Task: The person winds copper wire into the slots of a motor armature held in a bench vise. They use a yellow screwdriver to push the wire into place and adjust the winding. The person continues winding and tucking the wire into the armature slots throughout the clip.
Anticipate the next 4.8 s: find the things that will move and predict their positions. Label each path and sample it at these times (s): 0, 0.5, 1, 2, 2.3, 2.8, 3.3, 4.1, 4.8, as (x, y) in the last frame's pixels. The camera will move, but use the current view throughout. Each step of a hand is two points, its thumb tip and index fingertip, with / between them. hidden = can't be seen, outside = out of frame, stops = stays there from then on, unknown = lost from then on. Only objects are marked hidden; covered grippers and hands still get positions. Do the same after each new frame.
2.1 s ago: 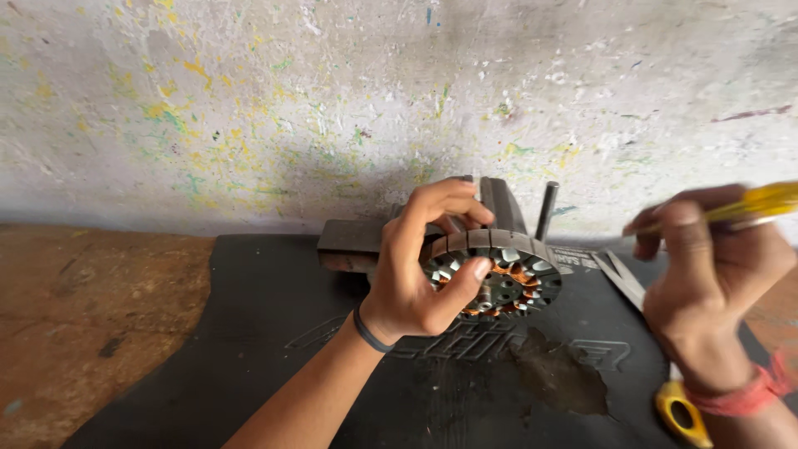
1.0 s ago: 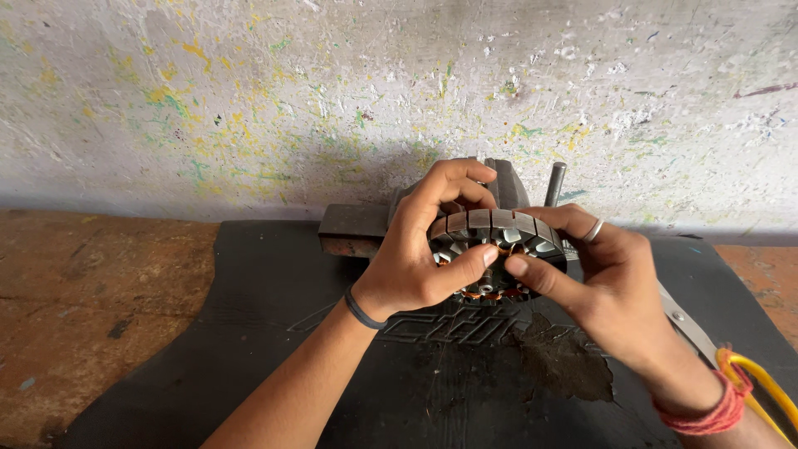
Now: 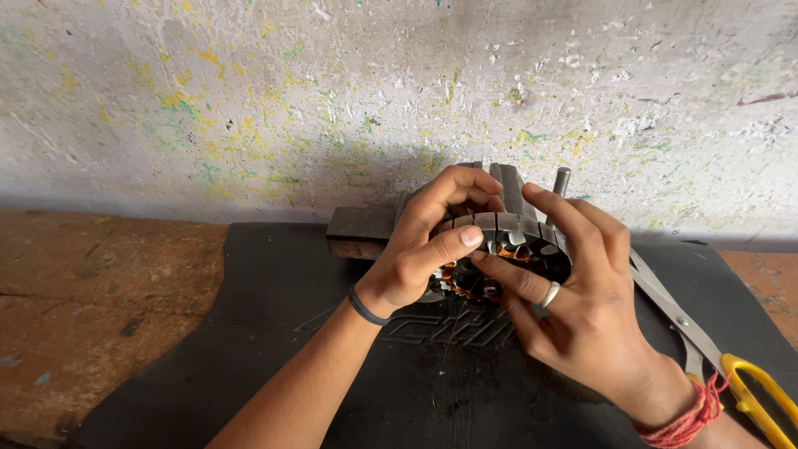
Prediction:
copper wire strand: (496, 247) (484, 319) (610, 277) (507, 328) (501, 328) (503, 310) (506, 292) (486, 280) (498, 295)
left hand: (475, 235)/(495, 191) (507, 261)/(507, 203) (512, 261)/(509, 198) (500, 263)/(530, 204) (483, 266)/(528, 207) (478, 268)/(526, 199) (448, 266)/(504, 181) (452, 253)/(495, 216) (452, 253)/(492, 208)
right hand: (510, 291)/(480, 259) (511, 298)/(517, 282) (618, 225)/(636, 216) (528, 305)/(539, 286) (504, 296)/(520, 278) (506, 287)/(519, 276) (520, 289)/(519, 265) (493, 310)/(483, 289) (512, 331)/(494, 330)

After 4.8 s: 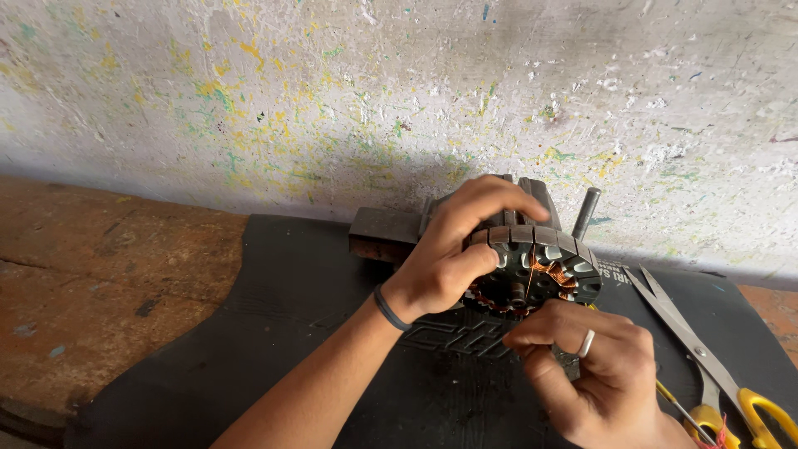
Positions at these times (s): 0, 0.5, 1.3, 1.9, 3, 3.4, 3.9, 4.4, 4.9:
copper wire strand: (527, 306) (525, 320) (519, 321) (500, 353) (609, 278) (623, 318) (561, 360) (534, 328) (527, 334)
left hand: (488, 260)/(529, 220) (486, 259)/(527, 226) (525, 268)/(533, 234) (531, 273)/(528, 241) (543, 276)/(553, 232) (537, 280)/(572, 241) (514, 265)/(549, 191) (504, 253)/(534, 212) (499, 250)/(533, 209)
right hand: (538, 343)/(521, 340) (534, 345)/(519, 351) (503, 391)/(533, 406) (589, 295)/(577, 272) (625, 258)/(643, 253) (614, 272)/(632, 266) (567, 288)/(599, 275) (536, 306)/(545, 298) (528, 316)/(541, 305)

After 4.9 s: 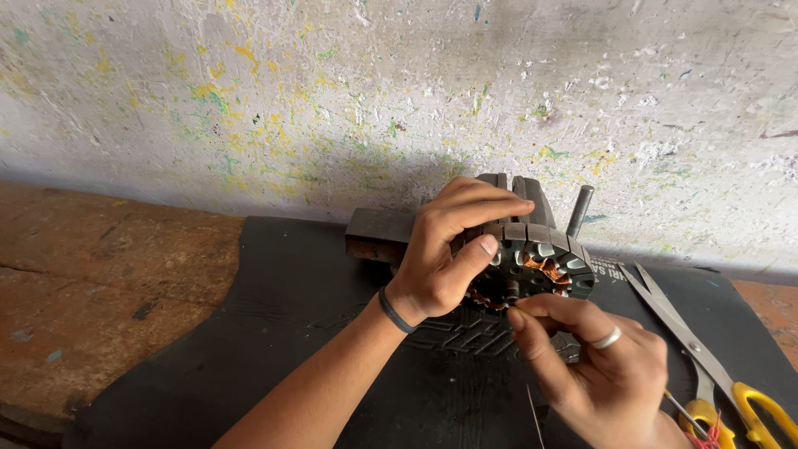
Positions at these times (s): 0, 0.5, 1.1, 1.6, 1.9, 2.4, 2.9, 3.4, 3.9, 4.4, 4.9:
copper wire strand: (521, 331) (509, 341) (506, 341) (523, 295) (527, 304) (516, 324) (529, 312) (523, 291) (497, 313) (498, 341) (548, 291)
left hand: (492, 248)/(525, 206) (496, 237)/(507, 224) (494, 227)/(515, 224) (493, 227)/(517, 223) (500, 231)/(515, 226) (493, 228)/(522, 223) (495, 230)/(512, 221) (497, 226)/(513, 229) (520, 259)/(524, 225) (514, 248)/(532, 219) (502, 365)/(455, 383)
right hand: (522, 312)/(535, 301) (508, 337)/(507, 325) (515, 344)/(511, 339) (509, 353)/(524, 362) (503, 316)/(514, 334) (515, 306)/(530, 292) (527, 295)/(537, 287) (524, 283)/(535, 271) (481, 401)/(479, 402) (558, 289)/(549, 269) (557, 281)/(566, 277)

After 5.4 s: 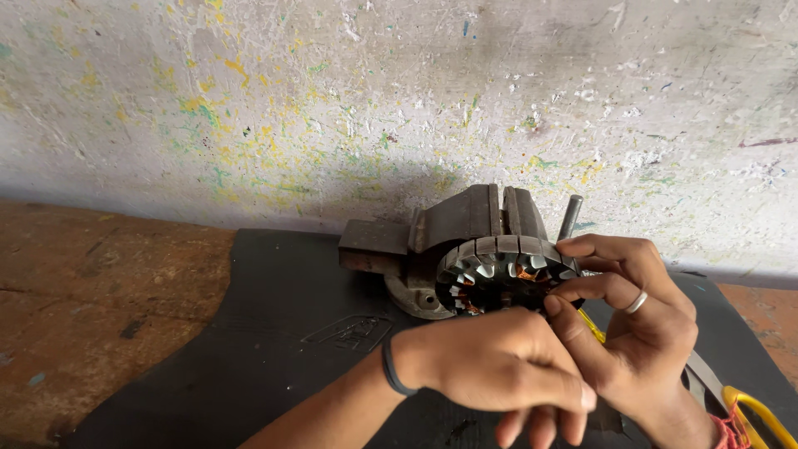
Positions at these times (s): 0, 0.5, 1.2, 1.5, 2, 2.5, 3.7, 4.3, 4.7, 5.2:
copper wire strand: (549, 312) (576, 361) (526, 380) (525, 385) (484, 431) (508, 400) (484, 393) (487, 325) (498, 334) (504, 318)
left hand: (617, 408)/(575, 442) (606, 444)/outside (522, 264)/(509, 362) (520, 264)/(525, 362) (512, 345)/(541, 328) (524, 308)/(535, 301) (499, 313)/(502, 324) (493, 319)/(493, 342) (502, 366)/(458, 393) (494, 373)/(488, 385)
right hand: (552, 295)/(559, 284) (553, 293)/(560, 284) (556, 273)/(574, 270) (562, 276)/(569, 266) (566, 315)/(566, 313) (567, 298)/(577, 289) (526, 283)/(531, 248) (521, 295)/(515, 250) (519, 292)/(517, 256) (514, 302)/(519, 267)

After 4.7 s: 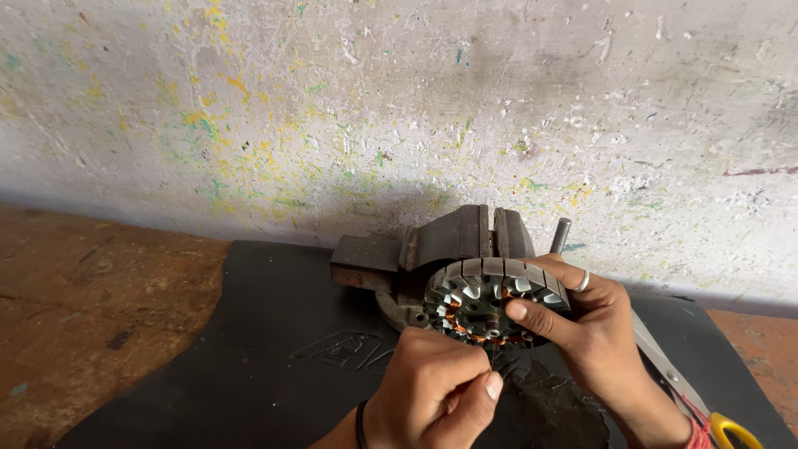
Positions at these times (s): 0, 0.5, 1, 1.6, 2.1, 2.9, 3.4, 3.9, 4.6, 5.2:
copper wire strand: (491, 349) (496, 333) (495, 343) (496, 366) (470, 365) (488, 359) (454, 422) (458, 433) (497, 372) (497, 337)
left hand: (494, 380)/(450, 405) (485, 387)/(480, 399) (486, 379)/(482, 420) (503, 448)/outside (478, 326)/(479, 325) (463, 374)/(465, 402) (495, 369)/(511, 388) (500, 378)/(512, 394) (502, 406)/(507, 422) (472, 386)/(483, 409)
right hand: (513, 309)/(513, 273) (509, 318)/(514, 284) (509, 316)/(538, 277) (497, 324)/(499, 306) outside (486, 370)/(494, 366) outside outside (578, 354)/(562, 352) (495, 352)/(499, 333)

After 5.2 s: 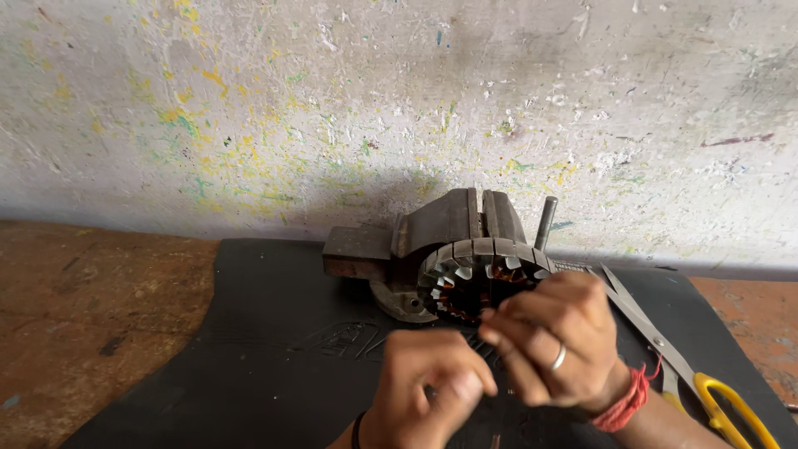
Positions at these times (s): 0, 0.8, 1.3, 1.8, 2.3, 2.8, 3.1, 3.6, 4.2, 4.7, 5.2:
copper wire strand: (487, 318) (498, 353) (494, 330) (500, 321) (492, 287) (491, 286) (484, 288) (485, 301) (486, 318) (490, 320) (490, 309)
left hand: (466, 367)/(478, 388) (504, 399)/(512, 405) (470, 367)/(508, 343) (468, 319)/(484, 301) (492, 332)/(483, 301) (482, 320)/(489, 305) (474, 315)/(481, 296) (480, 325)/(491, 322) (474, 349)/(491, 348) (484, 360)/(500, 364) (482, 348)/(496, 349)
right hand: (487, 333)/(489, 315) (513, 311)/(499, 288) (529, 281)/(533, 282) (518, 268)/(542, 271) (502, 274)/(515, 242) (510, 275)/(508, 242) (515, 273)/(509, 244) (498, 291)/(492, 254) (500, 287)/(493, 257) (496, 295)/(495, 262) (511, 284)/(509, 263)

